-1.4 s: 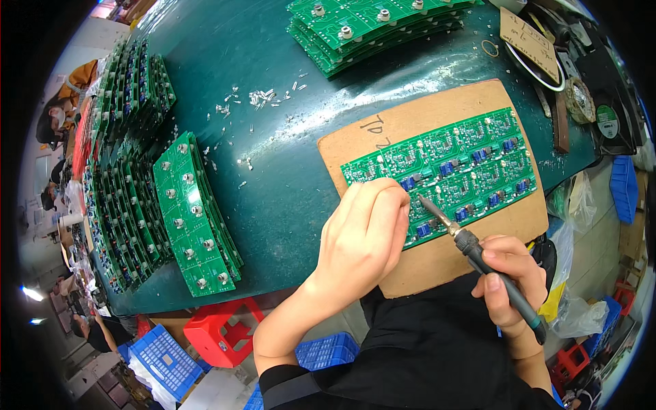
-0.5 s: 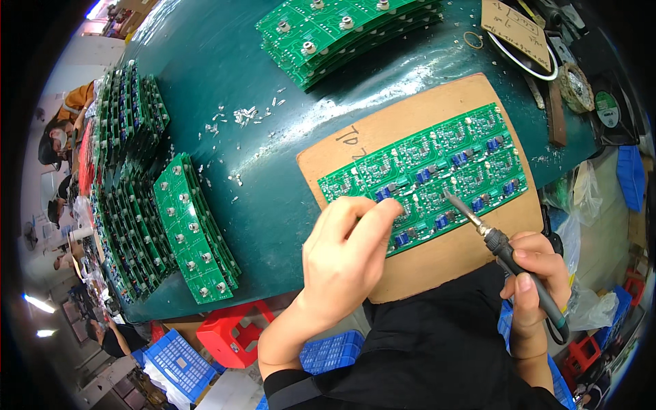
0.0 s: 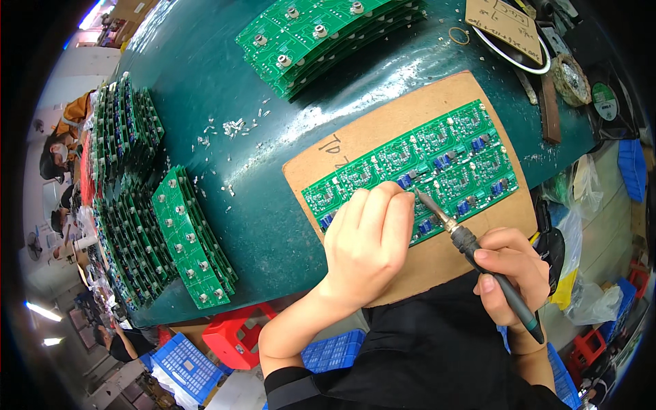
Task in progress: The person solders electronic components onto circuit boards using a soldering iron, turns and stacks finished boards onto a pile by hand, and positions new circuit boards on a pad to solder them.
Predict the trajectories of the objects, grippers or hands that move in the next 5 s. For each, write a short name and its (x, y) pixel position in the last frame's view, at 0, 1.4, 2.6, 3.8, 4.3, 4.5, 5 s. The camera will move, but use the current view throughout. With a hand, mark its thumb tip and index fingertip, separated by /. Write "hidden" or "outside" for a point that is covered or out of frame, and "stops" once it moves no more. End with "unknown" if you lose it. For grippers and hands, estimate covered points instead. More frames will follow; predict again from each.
soldering iron: (478, 256) (521, 232) (545, 222) (586, 169) (587, 168) (598, 196) (586, 206)
green circuit board panel: (412, 181) (412, 181) (412, 181) (412, 181) (420, 166) (422, 209) (408, 202)
left hand: (400, 203)/(406, 197) (432, 184)/(439, 180) (458, 174)/(465, 166) (456, 175)/(466, 168) (289, 223)/(279, 212) (289, 214)/(280, 205) (291, 202)/(284, 192)
right hand: (484, 272)/(482, 250) (529, 250)/(528, 226) (557, 239)/(552, 218) (573, 147)/(572, 132) (535, 195)/(561, 166) (549, 252)/(565, 206) (516, 245)/(543, 226)

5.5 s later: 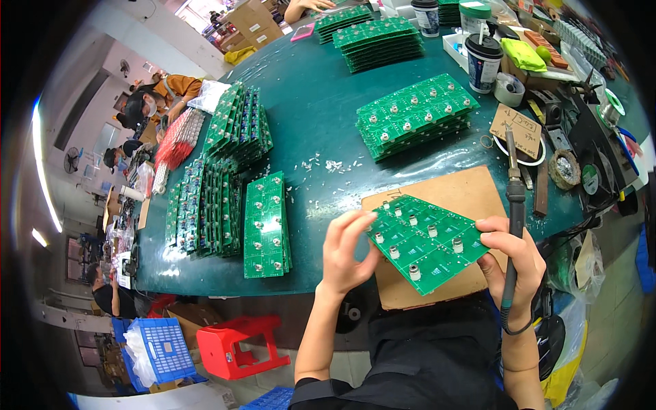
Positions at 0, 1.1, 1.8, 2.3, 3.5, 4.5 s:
soldering iron: (516, 217) (539, 224) (535, 235) (566, 265) (541, 209) (505, 198)
green circuit board panel: (425, 241) (264, 225) stops
green circuit board panel: (416, 108) (416, 108) (412, 108) (418, 105) hidden (432, 236)
cardboard pad with red foam backing: (436, 239) (436, 239) (445, 245) (499, 199) (423, 231) (435, 238)
left hand: (364, 236)/(364, 214) (246, 235)/(246, 236) (356, 129)/(352, 138) (369, 118)/(361, 122) (334, 251)/(336, 231) (354, 251)/(361, 238)
right hand: (474, 252)/(486, 235) (526, 234)/(525, 227) (512, 278)/(526, 264) (544, 252)/(565, 252) (512, 209)/(528, 199) (504, 227)/(507, 223)

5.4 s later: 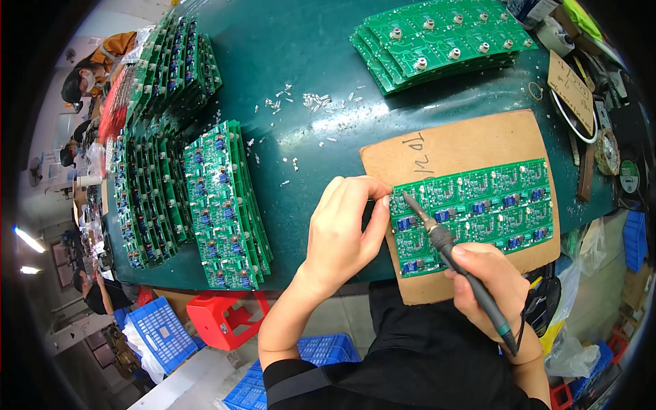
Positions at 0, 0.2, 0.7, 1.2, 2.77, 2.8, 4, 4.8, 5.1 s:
soldering iron: (456, 261) (453, 262) (471, 258) (496, 251) (530, 240) (530, 238) (556, 222) (571, 217) (573, 216)
left hand: (380, 199)/(377, 196) (382, 196)/(382, 192) (386, 199)/(390, 196) (421, 191)/(421, 186) (459, 180)/(463, 175) (459, 180)/(464, 175) (489, 167)/(491, 161) (514, 164)/(514, 155) (516, 162)/(517, 156)
right hand: (453, 278)/(457, 251) (451, 278)/(453, 252) (472, 273)/(475, 249) (496, 264)/(499, 239) (531, 251)/(532, 230) (531, 251)/(531, 230) (556, 233)/(555, 213) (573, 228)/(570, 208) (578, 227)/(575, 209)

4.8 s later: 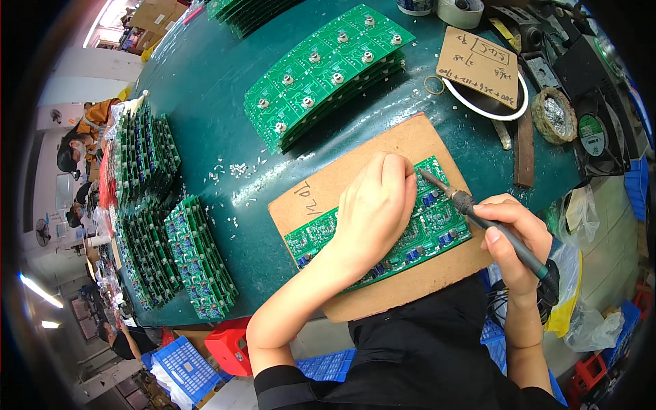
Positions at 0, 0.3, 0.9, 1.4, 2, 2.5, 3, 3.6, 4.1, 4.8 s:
soldering iron: (484, 220) (489, 218) (556, 213) (368, 325) (363, 321) (364, 319) (400, 313) (390, 310) (400, 306) (430, 294)
left hand: (410, 179)/(404, 171) (412, 176)/(408, 171) (376, 191)/(379, 182) (302, 271)/(300, 271) (312, 269)/(306, 268) (312, 270)/(308, 269) (321, 268)/(318, 267) (334, 259)/(333, 259) (336, 259)/(338, 258) (358, 248)/(357, 245)
right hand: (490, 232)/(482, 210) (497, 229)/(490, 209) (551, 196)/(552, 173) (373, 331)/(362, 318) (369, 329)/(355, 317) (369, 326)/(360, 313) (405, 323)/(403, 306) (395, 320)/(385, 304) (403, 316)/(396, 299) (431, 307)/(430, 288)

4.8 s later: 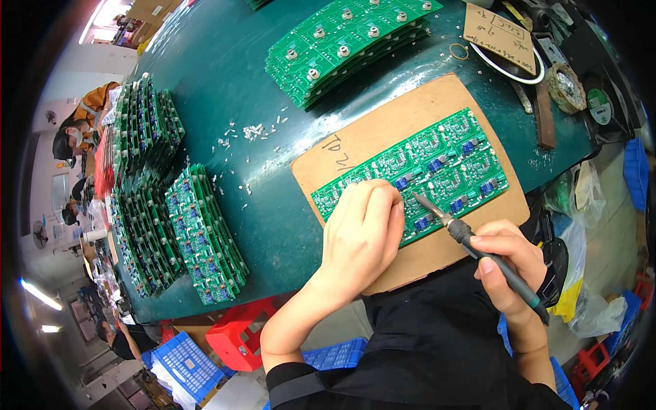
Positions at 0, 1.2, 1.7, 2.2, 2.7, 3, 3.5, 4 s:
soldering iron: (478, 248) (506, 228) (516, 222) (536, 206) (539, 202) (542, 196) (548, 182) (542, 150)
left hand: (393, 207)/(394, 201) (428, 183)/(430, 177) (429, 181)/(433, 177) (455, 167)/(458, 160) stops
right hand: (480, 262)/(477, 242) (511, 240)/(506, 220) (524, 235)/(517, 215) (544, 217)/(537, 200) (545, 215)/(537, 198) (550, 210)/(540, 193) (561, 195)/(545, 178) (556, 153)/(538, 153)

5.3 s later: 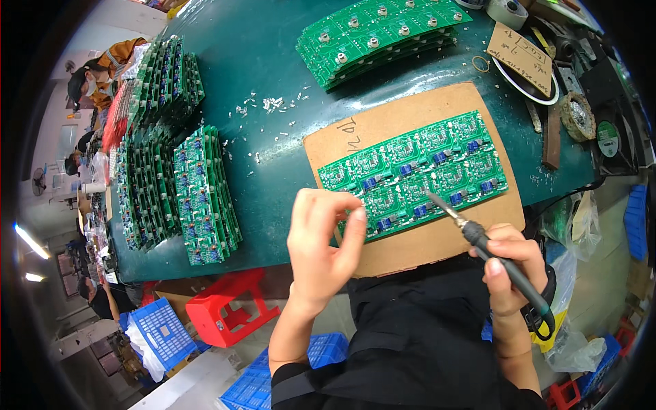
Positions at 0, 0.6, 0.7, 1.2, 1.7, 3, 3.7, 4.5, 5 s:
soldering iron: (487, 250) (474, 240) (505, 241) (559, 202) (443, 255) (568, 198) (555, 210) (548, 185) (529, 197)
green circuit board panel: (416, 177) (416, 177) (416, 177) (416, 177) (416, 177) (423, 207) (398, 230) (137, 195) (193, 195)
short piece of solder wire: hidden hidden hidden (313, 211) hidden hidden hidden (135, 249) hidden
left hand: (358, 210)/(355, 205) (396, 193)/(398, 187) (380, 193)/(379, 186) (314, 215)/(307, 205) (364, 209)/(360, 203) (312, 185)/(305, 180) (271, 220)/(267, 206) (131, 235)/(112, 222) (195, 190)/(194, 192)
right hand: (490, 260)/(495, 242) (475, 250)/(480, 231) (508, 244)/(512, 225) (549, 195)/(549, 170) (443, 262)/(442, 241) (520, 241)/(536, 221) (478, 261)/(511, 246) (527, 197)/(528, 174) (512, 204)/(509, 189)

